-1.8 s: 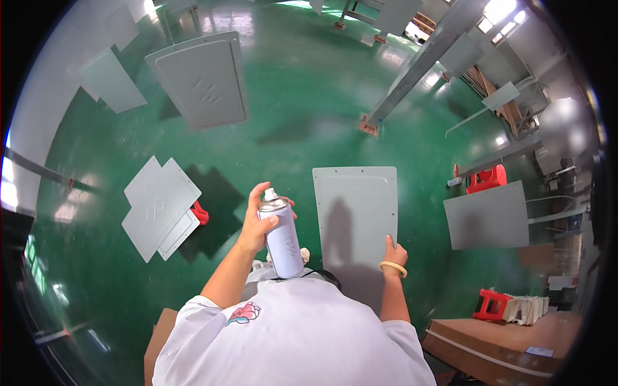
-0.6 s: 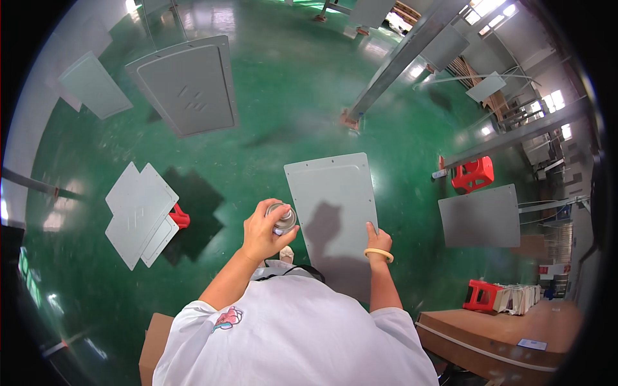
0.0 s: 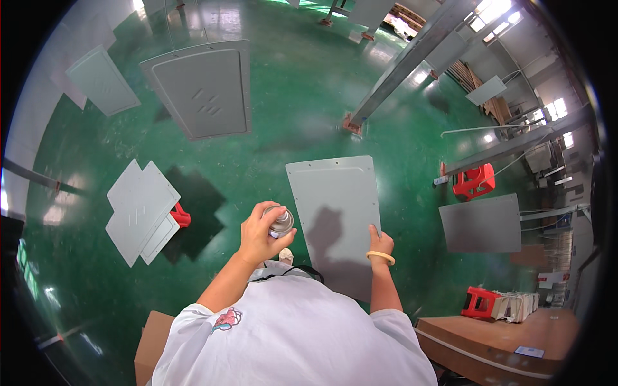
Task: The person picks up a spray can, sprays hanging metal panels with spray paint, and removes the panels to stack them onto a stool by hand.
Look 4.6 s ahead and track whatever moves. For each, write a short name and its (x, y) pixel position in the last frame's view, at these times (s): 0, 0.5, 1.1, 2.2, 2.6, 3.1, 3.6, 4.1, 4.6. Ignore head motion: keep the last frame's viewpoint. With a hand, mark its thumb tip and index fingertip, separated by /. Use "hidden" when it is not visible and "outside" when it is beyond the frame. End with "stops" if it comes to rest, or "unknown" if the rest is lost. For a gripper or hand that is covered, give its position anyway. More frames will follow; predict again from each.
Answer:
spray paint can: (279, 222) (283, 220) (290, 223) (280, 228) (252, 243) (228, 280) (189, 301) (169, 312) (160, 319)
gray embossed metal panel: (337, 222) (345, 224) (353, 227) (363, 231) (362, 230) (311, 227) (226, 226) (113, 251) (64, 280)
left hand: (292, 229)/(284, 209) (296, 227)/(287, 206) (300, 234)/(296, 212) (290, 235)/(283, 212) (264, 245)/(250, 225) (238, 274)/(205, 262) (198, 295)/(166, 291) (178, 306)/(148, 306) (169, 307)/(145, 323)
right hand: (370, 225)/(375, 237) (381, 231)/(384, 247) (387, 236)/(389, 252) (393, 243)/(393, 257) (396, 245)/(394, 258) (359, 226)/(364, 230) (300, 207)/(316, 217) (200, 184)/(224, 196) (143, 175)/(159, 185)

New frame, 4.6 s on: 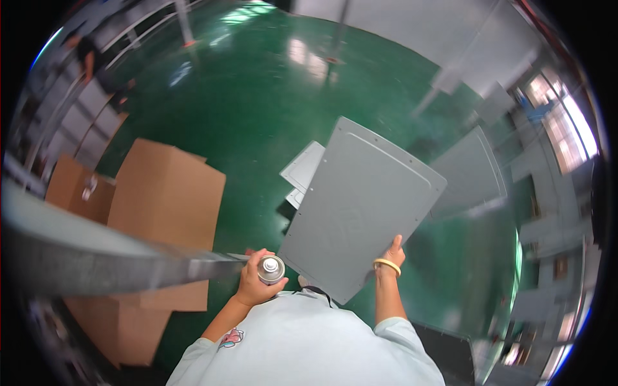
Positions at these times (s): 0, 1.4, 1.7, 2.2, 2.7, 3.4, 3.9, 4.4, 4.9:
spray paint can: (271, 270) outside outside (140, 375) (138, 374) (126, 381) outside outside (289, 320)
gray embossed metal panel: (359, 207) (99, 366) (73, 323) (61, 297) (67, 291) (76, 333) hidden hidden hidden
left hand: (285, 280)/(264, 250) outside outside (143, 373)/(135, 378) (141, 371)/(134, 375) (125, 376)/outside outside outside (297, 323)/(294, 304)
right hand: (399, 235)/(388, 248) (147, 280)/(162, 280) (116, 258)/(127, 265) (122, 260)/(131, 267) (126, 255)/(136, 264) (147, 307)/(151, 305) outside outside (323, 378)/(321, 376)

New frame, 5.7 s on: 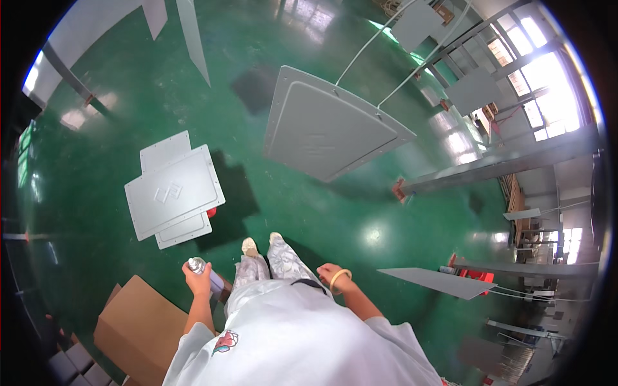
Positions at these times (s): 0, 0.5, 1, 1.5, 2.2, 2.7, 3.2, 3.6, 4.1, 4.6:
spray paint can: (207, 275) (205, 286) (205, 272) (206, 274) (188, 282) (169, 290) (169, 285) (173, 293) (162, 283) (160, 306)
gray embossed metal panel: (328, 129) (328, 129) (348, 146) (347, 150) (387, 221) stops
left hand: (209, 266)/(190, 262) (209, 280)/(191, 275) (210, 266)/(191, 259) (212, 268)/(193, 263) (195, 279)/(178, 276) (173, 285)/(158, 284) (171, 279)/(157, 281) (175, 286)/(161, 288) (165, 276)/(151, 276) (165, 301)/(152, 303)
right hand: (318, 268)/(320, 270) (397, 163)/(397, 159) (401, 182)/(392, 183) (405, 192)/(395, 196) (374, 221)/(371, 228) (289, 217)/(294, 221) (260, 225)/(266, 230) (267, 216)/(272, 220) (251, 214)/(255, 220) (247, 224)/(252, 229)

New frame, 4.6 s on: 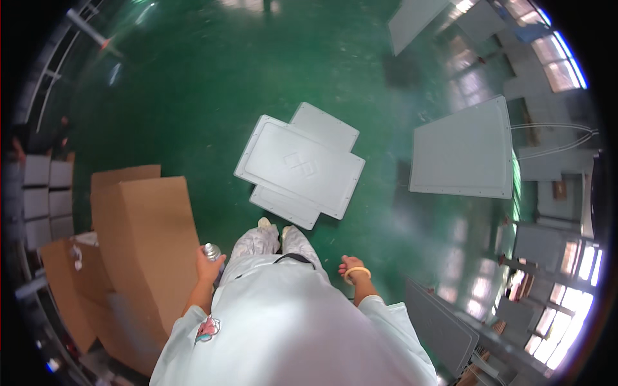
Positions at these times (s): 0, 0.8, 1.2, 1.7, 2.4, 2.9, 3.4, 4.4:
spray paint can: (212, 256) (134, 184) (150, 126) (167, 69) outside outside outside (328, 1)
left hand: (223, 256)/(205, 246) (138, 172)/(128, 168) (156, 120)/(148, 113) (175, 66)/(167, 62) outside outside outside (326, 3)/(340, 4)
right hand: (344, 255)/(343, 260) (248, 192)/(249, 198) outside unknown

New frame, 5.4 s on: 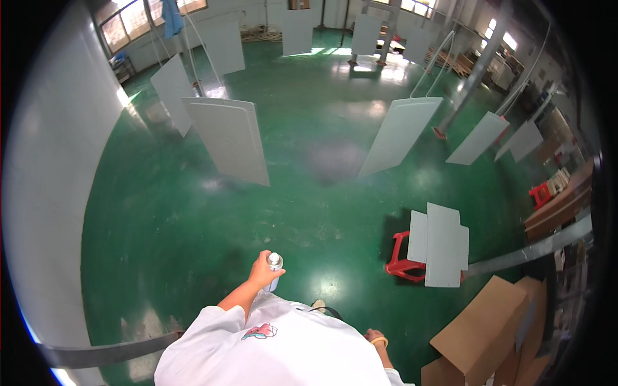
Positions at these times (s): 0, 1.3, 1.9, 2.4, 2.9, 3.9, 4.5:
spray paint can: (273, 270) (205, 290) (226, 240) (287, 233) (292, 358) (312, 348) (317, 350)
gray embossed metal panel: (233, 139) (233, 139) (233, 139) (233, 139) (284, 135) (297, 176) (297, 175)
left hand: (283, 272)/(268, 254) (212, 284)/(198, 278) (233, 247)/(222, 231) (261, 206)/(253, 172) (250, 150)/(254, 155) (258, 156)/(267, 170) (258, 163)/(266, 178)
right hand: (366, 328)/(365, 330) (305, 282)/(307, 285) (311, 257)/(313, 259) (271, 243)/(293, 231) (277, 348)/(293, 363) (299, 343)/(315, 352) (299, 346)/(314, 356)

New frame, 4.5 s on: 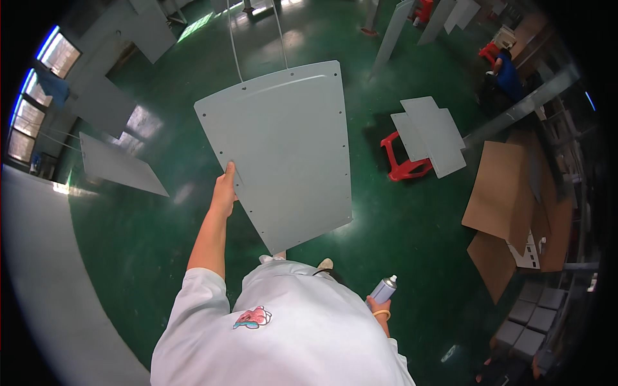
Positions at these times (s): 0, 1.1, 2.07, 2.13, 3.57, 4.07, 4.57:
spray paint can: (383, 290) (372, 297) (374, 307) (376, 312) (374, 291) (371, 287) (370, 292)
gray embossed metal panel: (283, 152) (288, 147) (294, 103) (287, 100) hidden (157, 182) (157, 182)
left hand: (230, 163)/(245, 170) (234, 159)/(248, 168) (276, 127)/(275, 134) (272, 124)/(270, 129) unknown
right hand: (367, 298)/(383, 297) (365, 305)/(385, 299) (359, 312)/(376, 313) (367, 309)/(379, 318) (360, 289)/(376, 294) (359, 286)/(375, 290) (358, 289)/(373, 296)

